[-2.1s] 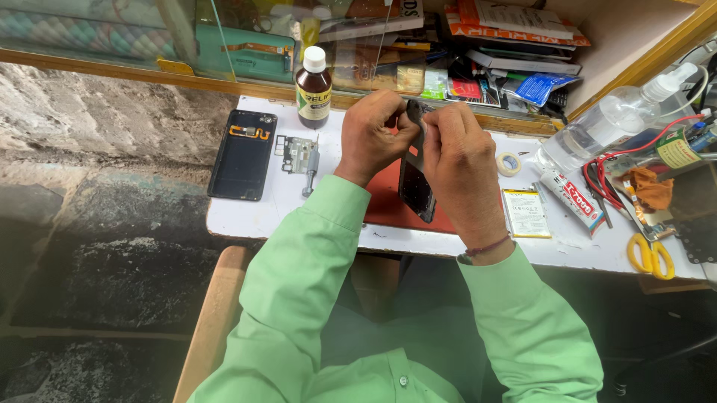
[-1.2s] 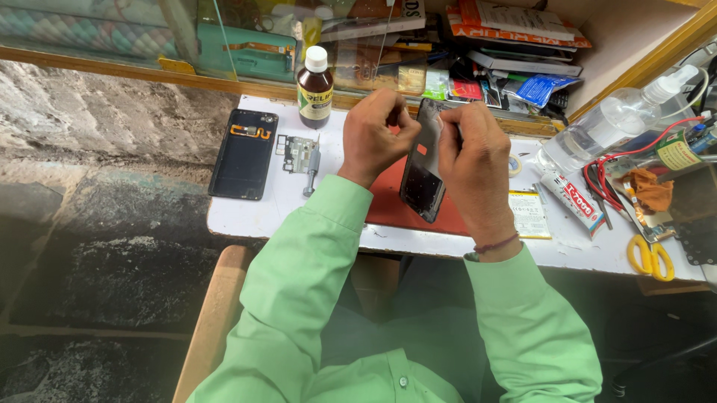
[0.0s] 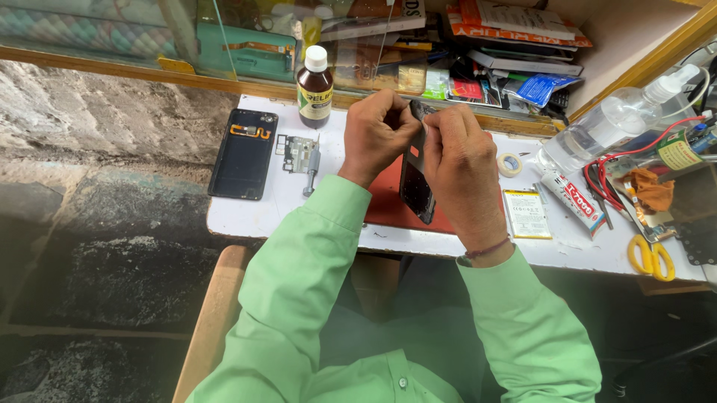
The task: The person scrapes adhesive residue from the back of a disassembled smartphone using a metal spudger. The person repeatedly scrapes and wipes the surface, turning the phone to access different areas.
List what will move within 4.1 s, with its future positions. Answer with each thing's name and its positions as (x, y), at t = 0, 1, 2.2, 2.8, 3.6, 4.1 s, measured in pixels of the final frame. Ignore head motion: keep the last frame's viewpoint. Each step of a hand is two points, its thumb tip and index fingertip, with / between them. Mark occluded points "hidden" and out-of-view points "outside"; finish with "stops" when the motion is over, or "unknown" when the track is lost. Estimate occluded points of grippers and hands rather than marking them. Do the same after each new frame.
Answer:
disassembled smartphone frame: (418, 166) (417, 167) (425, 150) (415, 141) stops
small thin metal spudger: hidden hidden (428, 108) (419, 115) (406, 120) (432, 106)
left hand: (412, 113)/(401, 115) (409, 113)/(396, 116) (400, 81)/(448, 84) (388, 100)/(434, 100) (396, 104)/(437, 99) (395, 104)/(432, 100)
right hand: (430, 127)/(432, 122) (430, 127)/(432, 122) (432, 111)/(439, 108) (422, 122)/(425, 115) (408, 128)/(411, 125) (433, 108)/(435, 107)

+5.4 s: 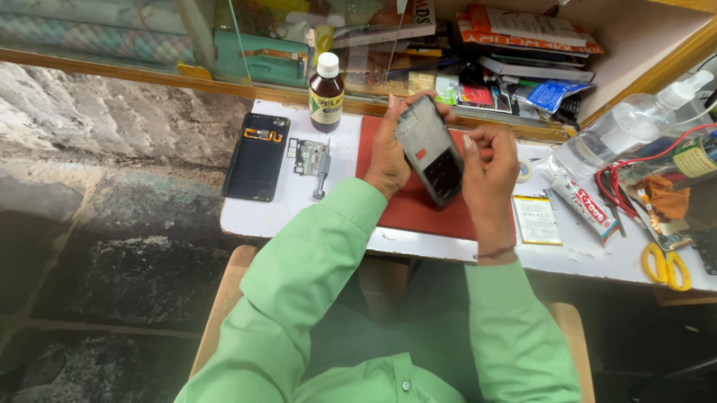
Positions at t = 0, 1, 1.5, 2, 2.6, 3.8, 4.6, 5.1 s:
disassembled smartphone frame: (430, 151) (446, 185) (445, 187) (443, 191) (450, 186) (449, 188) (449, 187) (442, 192)
small thin metal spudger: (463, 133) (462, 148) (458, 153) (461, 152) (408, 177) (406, 179) (405, 179) hidden
left hand: (389, 97)/(430, 94) (408, 163)/(400, 162) (400, 163)/(401, 157) (413, 186)/(409, 167) (405, 189)/(410, 173) (406, 191)/(412, 177) (405, 192)/(411, 178) (408, 187)/(406, 169)
right hand: (467, 139)/(472, 135) (467, 149)/(468, 144) (462, 154)/(464, 147) (467, 154)/(472, 156) (412, 177)/(414, 177) (410, 180)/(410, 178) (409, 180)/(411, 178) (481, 168)/(485, 170)

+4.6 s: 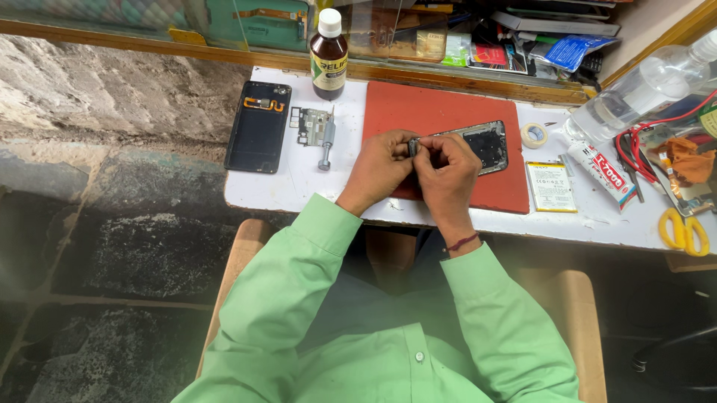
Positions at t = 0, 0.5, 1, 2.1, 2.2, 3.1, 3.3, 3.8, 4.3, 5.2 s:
left hand: (416, 158)/(423, 142) (420, 153)/(418, 133) (407, 134)/(406, 130) (408, 131)/(406, 132) (408, 128)/(407, 128) (404, 134)/(408, 132) (405, 133)/(408, 131) (408, 129)/(410, 128) (409, 125)/(410, 118) (414, 129)/(411, 133)
right hand: (421, 145)/(423, 142) (499, 129)/(503, 132) (493, 130)/(498, 133) (494, 131)/(498, 137) (494, 130)/(498, 136) (498, 131)/(503, 136) stops

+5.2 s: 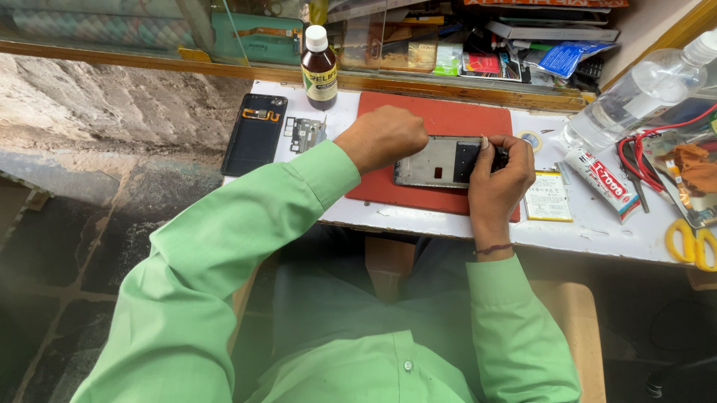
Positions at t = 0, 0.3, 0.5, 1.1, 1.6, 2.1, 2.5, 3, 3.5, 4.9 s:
small thin metal spudger: hidden hidden hidden hidden hidden hidden hidden hidden (464, 148) (418, 149)
left hand: (402, 139)/(399, 143) (403, 141)/(403, 144) (402, 141)/(401, 144) (405, 139)/(403, 142) (404, 135)/(400, 137) (384, 124)/(374, 116) (426, 148)/(422, 135) (419, 133)/(419, 133) (416, 166)/(419, 141) (414, 163)/(423, 144)
right hand: (485, 138)/(490, 145) (484, 139)/(491, 144) (484, 139)/(490, 145) (484, 140)/(490, 145) (482, 139)/(489, 146) (482, 140)/(488, 147) (478, 140)/(484, 145) (467, 147)/(472, 150) (467, 150)/(469, 149) (419, 150)/(421, 149)

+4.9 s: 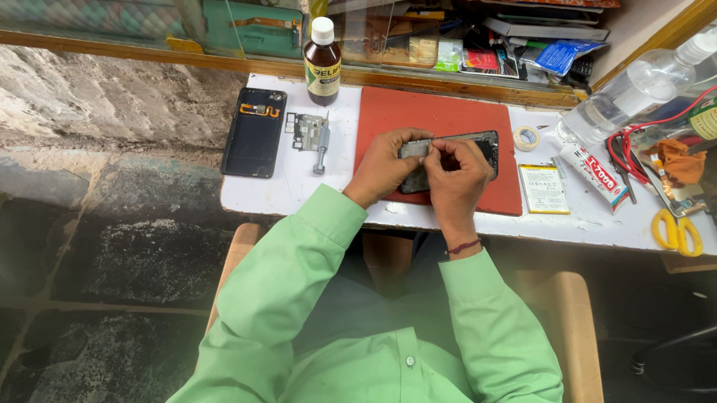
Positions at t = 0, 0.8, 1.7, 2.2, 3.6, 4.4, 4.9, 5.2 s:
small thin metal spudger: (431, 143) (439, 143) (432, 143) (432, 143) (468, 139) (469, 138) (467, 137) (457, 138)
right hand: (433, 144)/(434, 144) (442, 146)/(443, 146) (433, 148)/(435, 146) (434, 147)/(437, 148) (473, 142)/(474, 141) (472, 141)/(472, 141) (470, 141)/(470, 141) (462, 142)/(463, 143)

